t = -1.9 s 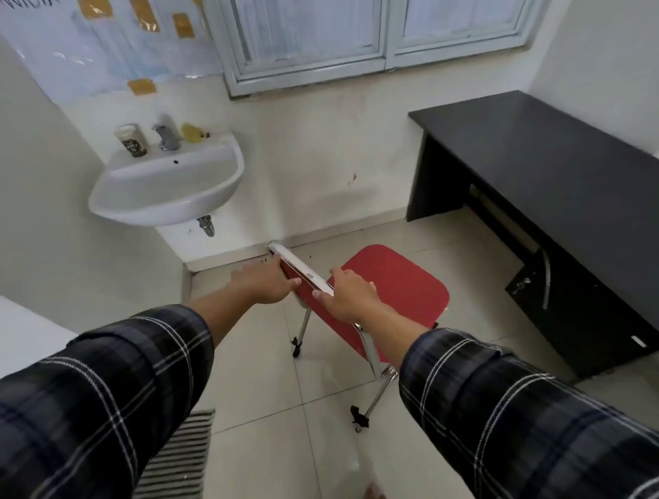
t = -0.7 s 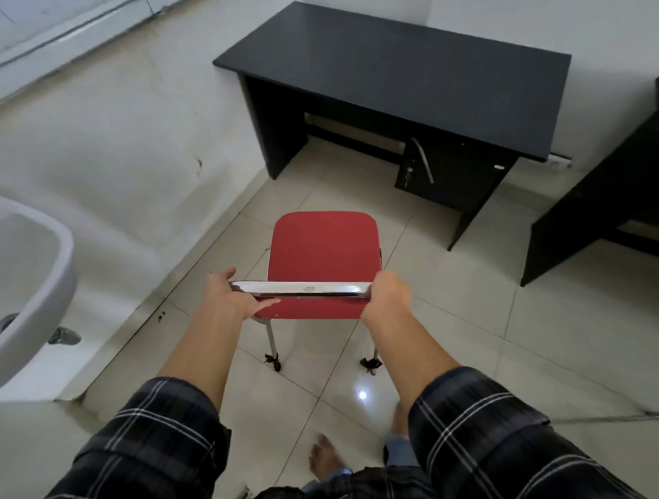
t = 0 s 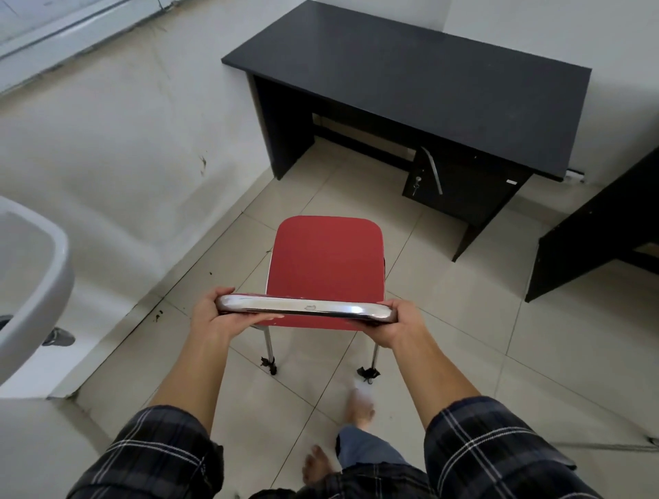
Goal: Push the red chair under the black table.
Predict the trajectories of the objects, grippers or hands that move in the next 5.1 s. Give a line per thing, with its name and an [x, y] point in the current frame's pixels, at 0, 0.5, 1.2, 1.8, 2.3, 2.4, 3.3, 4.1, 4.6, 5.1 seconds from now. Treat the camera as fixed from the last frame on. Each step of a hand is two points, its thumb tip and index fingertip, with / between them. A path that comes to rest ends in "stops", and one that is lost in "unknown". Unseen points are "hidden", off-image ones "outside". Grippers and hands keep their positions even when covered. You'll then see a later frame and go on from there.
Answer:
red padded chair with chrome frame: [322, 283] [334, 242] [319, 153] [327, 103] [329, 82] [325, 77] [304, 67] [301, 63] [307, 62] [307, 66]
left hand: [243, 298]/[248, 302] [262, 263]/[262, 265] [263, 168]/[269, 178] [279, 113]/[281, 129] [286, 83]/[285, 101] [283, 76]/[283, 92] [277, 55]/[281, 63] [273, 53]/[273, 58] [292, 49]/[291, 61] [373, 99]/[371, 88]
right hand: [376, 318]/[372, 310] [386, 273]/[380, 271] [361, 184]/[360, 192] [362, 130]/[362, 144] [363, 109]/[361, 119] [359, 107]/[358, 114] [340, 90]/[341, 103] [344, 85]/[342, 89] [351, 70]/[344, 86] [390, 108]/[407, 123]

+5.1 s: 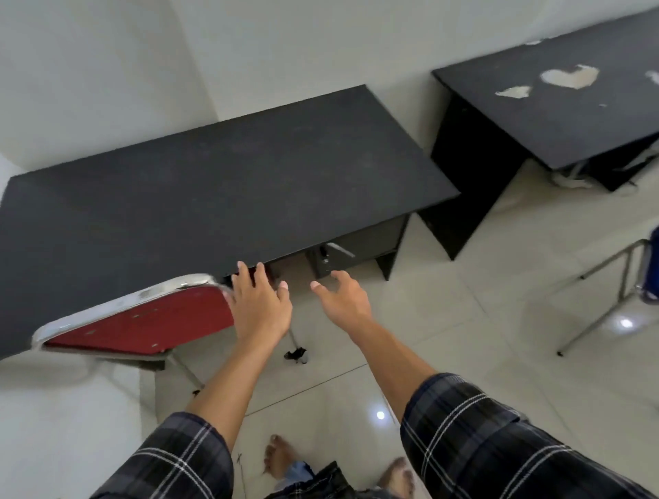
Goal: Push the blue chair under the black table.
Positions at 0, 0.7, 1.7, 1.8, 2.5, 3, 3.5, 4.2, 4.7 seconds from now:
blue padded chair with chrome frame: [649, 270] [649, 270] [649, 270] outside outside outside outside outside outside
left hand: [280, 282]/[257, 265] outside/[638, 271] outside outside outside outside outside outside outside
right hand: [314, 280]/[332, 270] outside outside outside outside outside outside outside outside

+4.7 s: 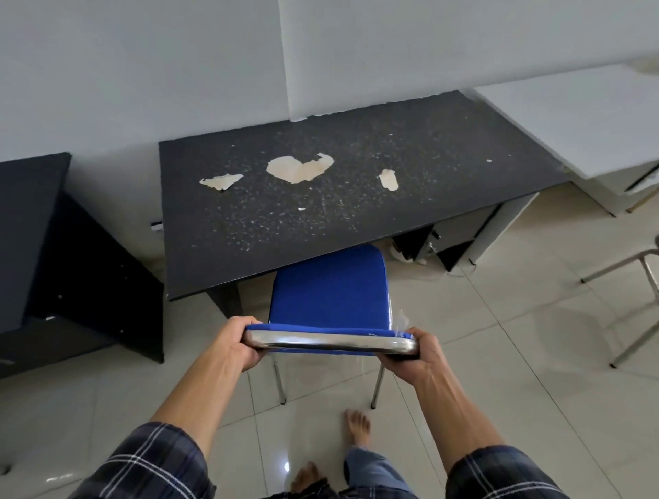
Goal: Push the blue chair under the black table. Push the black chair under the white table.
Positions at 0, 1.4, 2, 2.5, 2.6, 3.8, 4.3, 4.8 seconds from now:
blue padded chair with chrome frame: [331, 312] [297, 303] [300, 294] [296, 279] stops
left hand: [267, 333]/[263, 327] [258, 267]/[256, 269] [246, 266]/[251, 280] [336, 309]/[302, 292] [378, 321]/[343, 297] outside outside outside
right hand: [396, 340]/[388, 329] [358, 247]/[353, 252] [371, 235]/[369, 245] [372, 306]/[399, 289] [411, 322]/[443, 304] outside outside outside

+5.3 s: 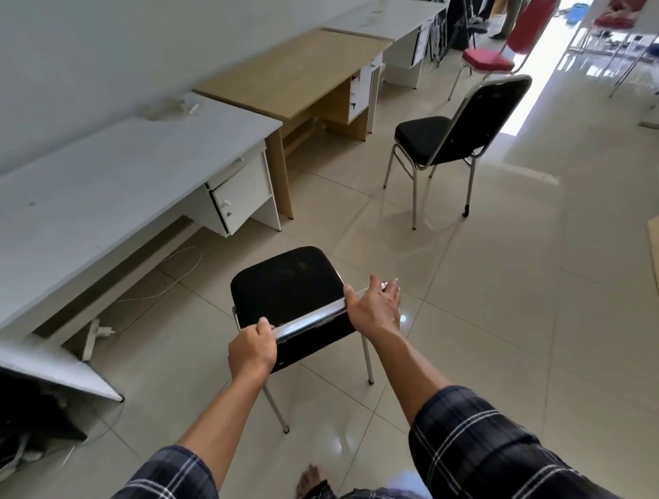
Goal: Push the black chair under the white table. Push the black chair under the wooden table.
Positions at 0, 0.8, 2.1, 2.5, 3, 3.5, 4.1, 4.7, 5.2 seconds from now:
black padded chair with chrome frame: [299, 307] [295, 317] [195, 305] [167, 298] [147, 286] [137, 294] [134, 286] [129, 274] [129, 274]
left hand: [259, 320]/[277, 334] [276, 334]/[274, 332] [126, 307]/[122, 309] [93, 285]/[91, 292] [66, 257]/[61, 257] [45, 258]/[38, 258] [26, 256]/[32, 282] [131, 229]/[93, 237] [301, 157]/[276, 157]
right hand: [347, 285]/[374, 276] [368, 286]/[369, 292] [223, 251]/[228, 256] [183, 228]/[189, 233] [150, 205]/[152, 208] [136, 212]/[134, 211] [140, 204]/[138, 211] [146, 227]/[160, 209] [317, 169]/[335, 160]

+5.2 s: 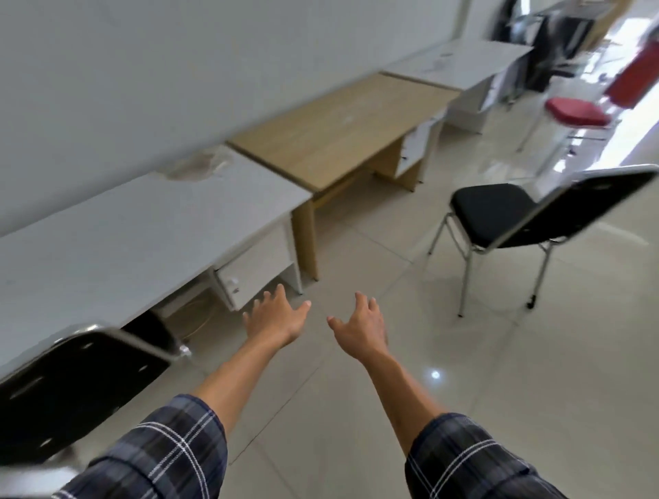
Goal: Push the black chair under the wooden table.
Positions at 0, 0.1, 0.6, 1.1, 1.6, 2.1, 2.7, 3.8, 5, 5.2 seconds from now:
black padded chair with chrome frame: [520, 216] [520, 216] [520, 216] [520, 216] [532, 208] [525, 209] [530, 211] [496, 188] [401, 163] [391, 159]
left hand: [309, 299]/[278, 285] [370, 286]/[338, 269] [589, 255]/[548, 233] [617, 202]/[575, 187] [603, 165]/[569, 168] [581, 170]/[586, 182] [584, 180]/[569, 187] [513, 161]/[509, 161] [404, 151]/[402, 152] [390, 148]/[388, 149]
right hand: [329, 315]/[361, 293] [389, 306]/[419, 286] [606, 278]/[643, 272] [649, 217]/outside [652, 166]/outside [649, 161]/[651, 170] [646, 174]/[649, 172] [577, 153]/[565, 167] [437, 135]/[432, 140] [421, 130]/[416, 137]

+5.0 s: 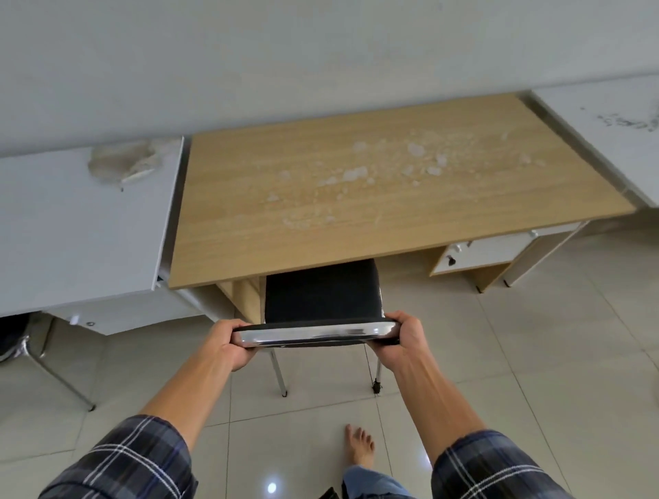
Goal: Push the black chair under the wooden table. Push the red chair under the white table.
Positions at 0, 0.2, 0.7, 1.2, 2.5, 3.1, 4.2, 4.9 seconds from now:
black padded chair with chrome frame: [321, 311] [316, 284] [311, 264] [316, 283] [493, 424] hidden hidden hidden
left hand: [257, 330]/[252, 329] [256, 300]/[253, 299] [256, 279]/[251, 276] [251, 279]/[254, 280] outside outside outside outside
right hand: [379, 321]/[379, 316] [370, 285]/[370, 285] [363, 265]/[364, 263] [376, 259]/[370, 268] outside outside outside outside

